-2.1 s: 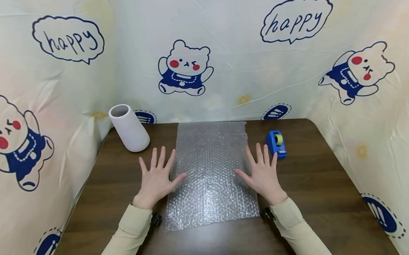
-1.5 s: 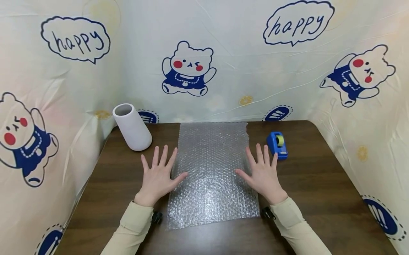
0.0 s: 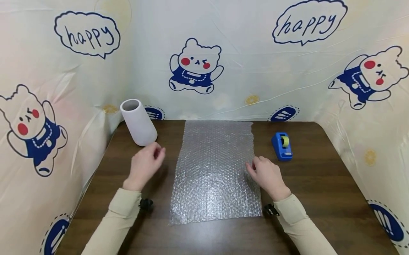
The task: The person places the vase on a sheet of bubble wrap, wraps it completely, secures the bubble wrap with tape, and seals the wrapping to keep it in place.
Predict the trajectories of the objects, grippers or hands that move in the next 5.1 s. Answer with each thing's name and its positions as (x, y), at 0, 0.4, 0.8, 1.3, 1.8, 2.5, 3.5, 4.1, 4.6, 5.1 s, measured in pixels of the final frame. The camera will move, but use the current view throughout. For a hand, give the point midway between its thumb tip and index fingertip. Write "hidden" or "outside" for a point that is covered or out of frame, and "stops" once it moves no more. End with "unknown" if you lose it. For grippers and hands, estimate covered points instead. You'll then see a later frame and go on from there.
white ceramic vase: (139, 123) (139, 123) (139, 123) (139, 123) (140, 124) (145, 125) (180, 141) (199, 157) (209, 161) (216, 166)
left hand: (155, 151) (123, 125) (122, 112) (125, 110) (127, 110) (130, 112) (163, 127) (181, 143) (190, 149) (194, 154)
right hand: (246, 169) (246, 169) (247, 169) (246, 170) (249, 170) (250, 169) (248, 170) (245, 169) (232, 168) (226, 175)

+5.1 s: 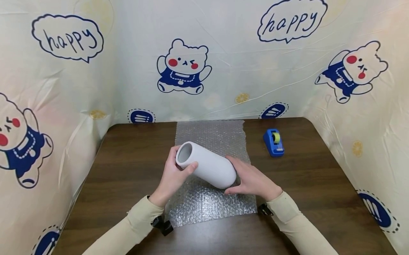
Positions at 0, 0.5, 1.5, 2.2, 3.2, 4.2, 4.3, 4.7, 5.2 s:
white ceramic vase: (208, 166) (212, 169) (215, 178) (215, 182) (214, 184) stops
left hand: (185, 156) (188, 159) (186, 176) (187, 183) (187, 187) (187, 190) stops
right hand: (219, 175) (222, 177) (228, 179) (227, 182) (227, 183) (228, 185) (227, 185) (228, 186) (218, 210)

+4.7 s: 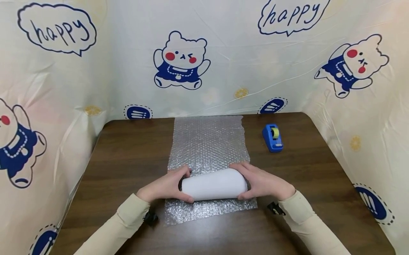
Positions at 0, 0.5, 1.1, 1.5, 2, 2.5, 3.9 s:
right hand: (227, 183) (217, 206) (219, 213) (218, 210) (218, 208) (218, 205) (217, 201)

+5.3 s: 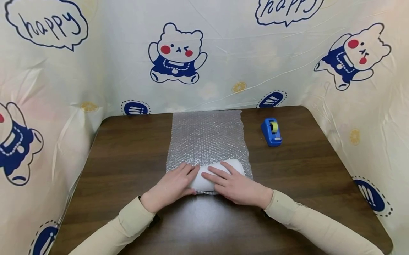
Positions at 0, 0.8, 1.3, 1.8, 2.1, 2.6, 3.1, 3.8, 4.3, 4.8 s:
left hand: (193, 180) (192, 177) (194, 177) (193, 182) (194, 180) (193, 180) (188, 179) (200, 173) (196, 173) (196, 177)
right hand: (212, 190) (210, 182) (212, 180) (215, 179) (216, 179) (215, 175) (214, 170) (214, 168) (214, 168) (222, 154)

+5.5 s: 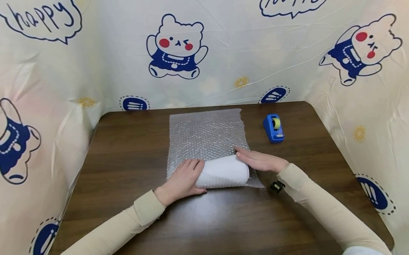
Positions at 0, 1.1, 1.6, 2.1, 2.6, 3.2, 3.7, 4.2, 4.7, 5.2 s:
white ceramic vase: (215, 173) (215, 172) (215, 171) (214, 171) (214, 169) (214, 166) (213, 165) (213, 163) stops
left hand: (199, 177) (201, 170) (200, 169) (197, 164) (196, 166) (200, 173) (197, 168) (197, 166) stops
right hand: (230, 150) (214, 169) (210, 182) (211, 173) (211, 172) (210, 167) (209, 165) (210, 166) (211, 160) (211, 160)

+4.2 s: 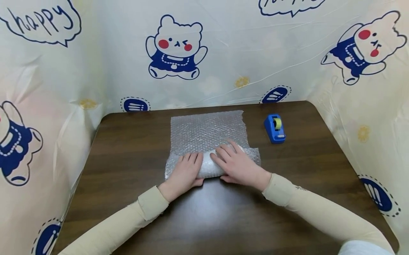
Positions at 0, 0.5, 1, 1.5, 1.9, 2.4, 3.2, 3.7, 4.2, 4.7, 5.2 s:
white ceramic vase: (213, 164) (213, 162) (213, 162) (212, 159) (212, 158) (211, 156) stops
left hand: (197, 167) (196, 165) (197, 166) (195, 163) (195, 163) (194, 161) stops
right hand: (210, 167) (211, 161) (211, 161) (210, 160) (210, 158) (211, 158) (213, 158) (212, 156) (212, 154) (212, 151) (210, 154)

